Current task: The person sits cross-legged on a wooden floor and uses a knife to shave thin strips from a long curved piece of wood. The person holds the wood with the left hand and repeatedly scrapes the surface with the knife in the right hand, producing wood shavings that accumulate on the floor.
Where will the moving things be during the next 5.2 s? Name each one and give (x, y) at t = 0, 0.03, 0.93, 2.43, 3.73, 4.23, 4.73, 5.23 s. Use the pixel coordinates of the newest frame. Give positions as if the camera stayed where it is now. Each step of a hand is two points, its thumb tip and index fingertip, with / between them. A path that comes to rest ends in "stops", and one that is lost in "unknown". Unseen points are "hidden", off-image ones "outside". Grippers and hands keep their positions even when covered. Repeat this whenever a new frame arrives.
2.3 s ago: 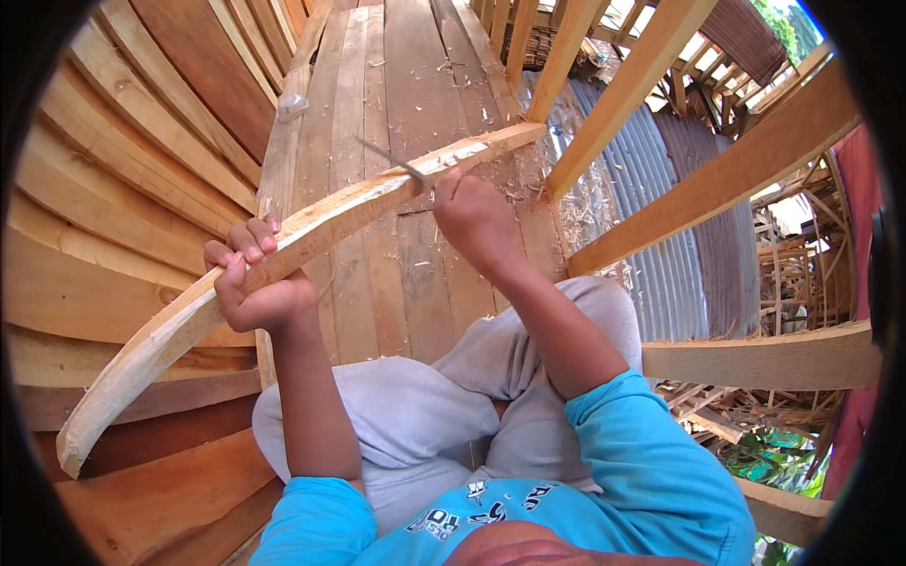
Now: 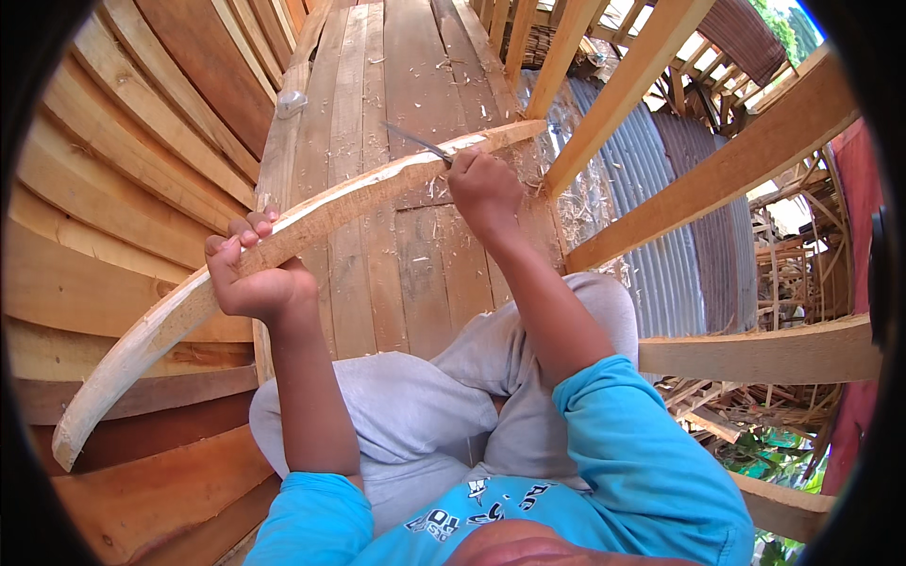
knife: (437, 151) (435, 152) (444, 155) (434, 158) (445, 149) (446, 154) (458, 139) (443, 145)
right hand: (470, 151)/(469, 183) (468, 155)/(468, 187) (461, 173)/(469, 184) (448, 174)/(457, 187) (463, 165)/(474, 166) (463, 165)/(468, 175) (458, 151)/(474, 158) (449, 157)/(475, 161)

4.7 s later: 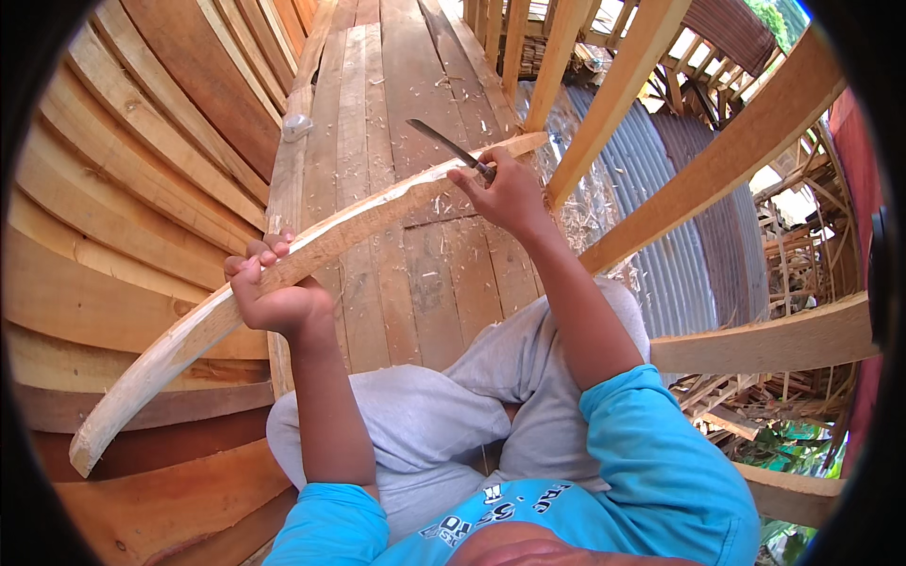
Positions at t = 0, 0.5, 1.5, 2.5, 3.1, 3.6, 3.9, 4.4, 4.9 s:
knife: (463, 156) (449, 162) (472, 152) (458, 205) (537, 133) (444, 171) (415, 182) (430, 172) (432, 164)
left hand: (253, 262)/(252, 272) (254, 262)/(253, 273) (256, 264)/(252, 273) (251, 268)/(249, 279) (253, 264)/(250, 275) (255, 262)/(250, 269) (255, 264)/(251, 272) (257, 247)/(258, 254) (266, 223)/(273, 227)
right hand: (463, 167)/(480, 173) (455, 173)/(480, 176) (484, 161)/(486, 183) (473, 194)/(514, 218) (541, 146)/(543, 142) (459, 189)/(472, 207) (453, 183)/(457, 214) (469, 172)/(472, 195) (457, 166)/(460, 179)

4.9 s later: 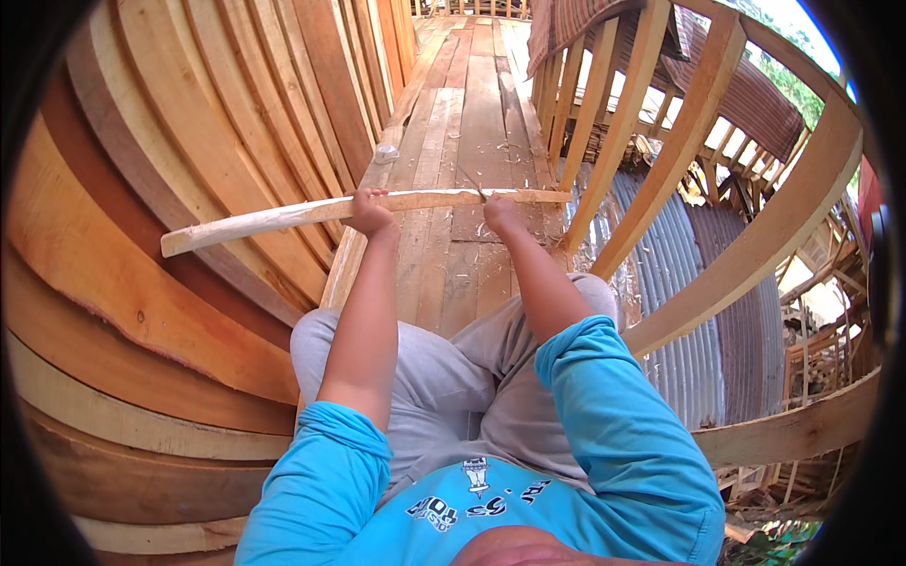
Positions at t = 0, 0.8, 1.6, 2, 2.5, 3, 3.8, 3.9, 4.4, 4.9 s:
knife: (478, 191) (482, 194) (482, 193) (523, 171) (489, 185) (493, 193) (581, 173) (569, 168) (484, 195) (489, 203)
right hand: (495, 194)/(497, 208) (490, 204)/(495, 224) (493, 204)/(502, 212) (523, 187)/(528, 191) (488, 196)/(507, 217) (493, 191)/(514, 213) (583, 182)/(578, 192) (570, 183)/(572, 187) (496, 198)/(503, 227) (509, 199)/(510, 218)

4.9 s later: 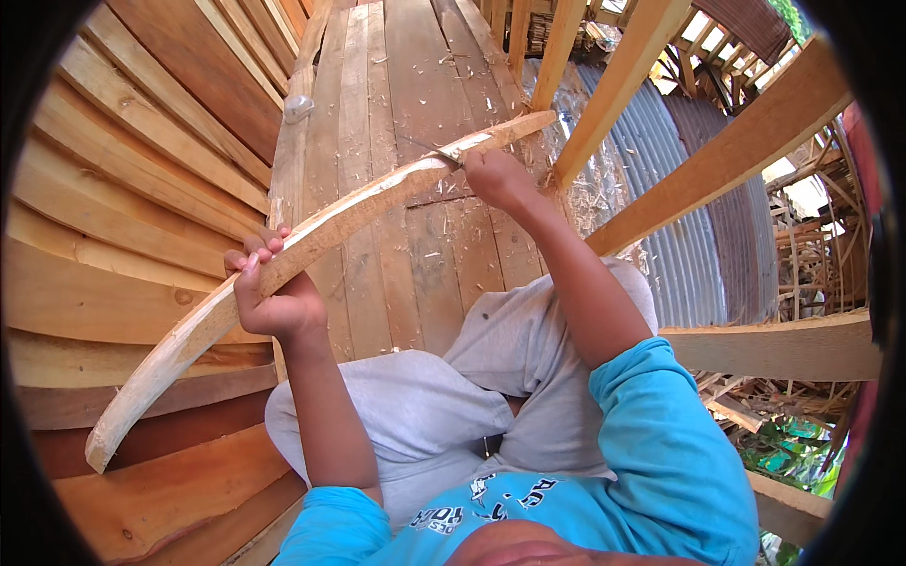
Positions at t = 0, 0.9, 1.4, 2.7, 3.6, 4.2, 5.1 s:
long curved piece of wood: (319, 233) (314, 237) (310, 232) (323, 245) (305, 234) (302, 235) (280, 249)
knife: (447, 158) (446, 157) (443, 151) (495, 134) (445, 136) (380, 185) (411, 169)
left hand: (251, 261)/(248, 265) (250, 260)/(245, 257) (252, 273)/(234, 269) (258, 333)/(232, 334) (229, 289)/(213, 275) (234, 291)/(223, 289) (239, 289)/(224, 288)
right hand: (476, 149)/(480, 171) (478, 156)/(484, 179) (473, 151)/(476, 174) (468, 141)/(488, 169) (459, 135)/(464, 169) (419, 174)/(428, 202) (437, 177)/(457, 193)

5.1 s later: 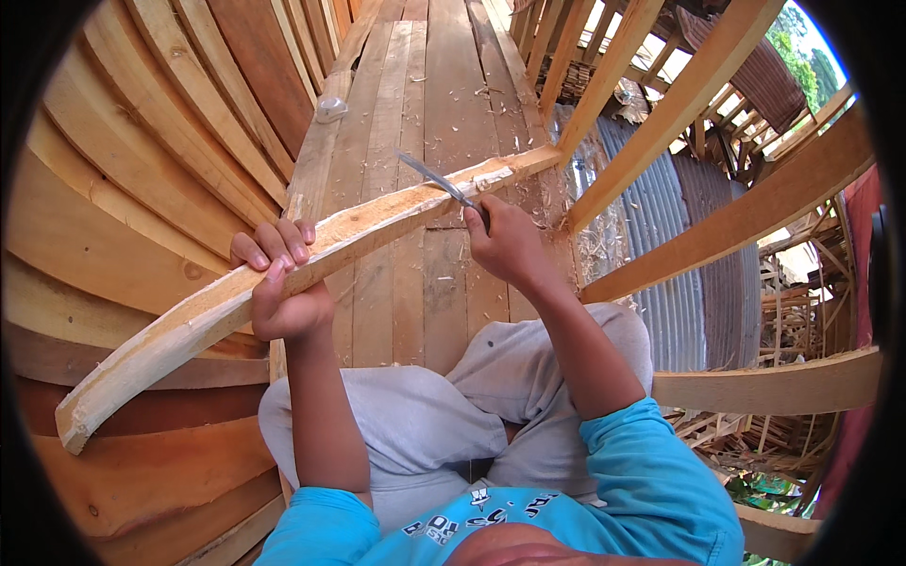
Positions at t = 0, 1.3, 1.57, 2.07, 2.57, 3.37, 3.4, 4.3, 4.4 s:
knife: (452, 191) (470, 176) (458, 179) (461, 189) (485, 173) (440, 197) (438, 207) (450, 197) (484, 173)
right hand: (476, 204)/(489, 222) (481, 194)/(486, 211) (474, 202)/(479, 220) (482, 195)/(489, 217) (484, 193)/(489, 209) (469, 210)/(479, 226) (461, 220)/(472, 233) (466, 216)/(477, 232) (497, 188)/(504, 205)

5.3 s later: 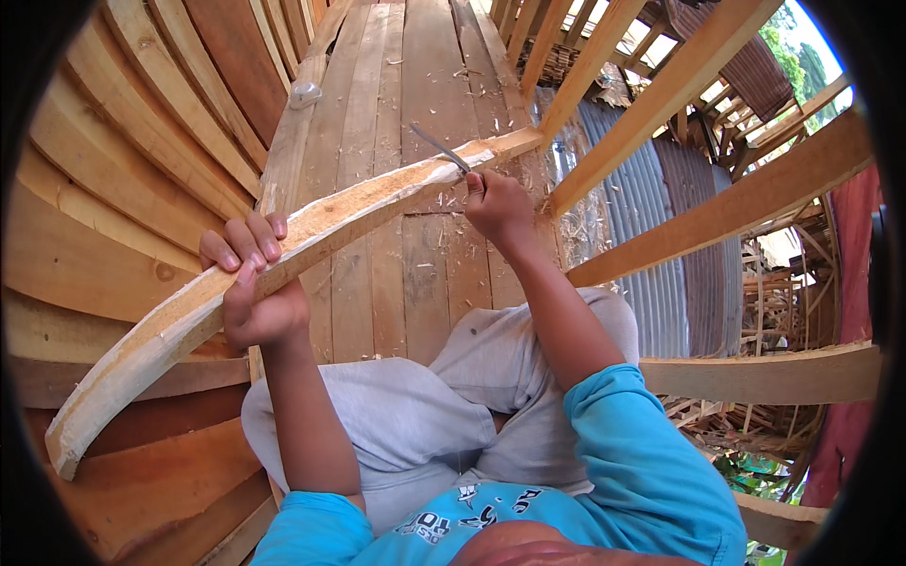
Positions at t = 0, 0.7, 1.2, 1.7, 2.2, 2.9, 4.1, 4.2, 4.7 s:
knife: (456, 160) (450, 166) (459, 165) (504, 128) (473, 149) (507, 139) (488, 186) (539, 124) (491, 156)
right hand: (466, 179)/(471, 197) (459, 188)/(470, 203) (475, 179)/(479, 183) (517, 146)/(527, 157) (467, 160)/(483, 165) (486, 153)/(497, 171) (504, 213)/(514, 216) (527, 158)/(534, 167) (489, 176)/(495, 185)

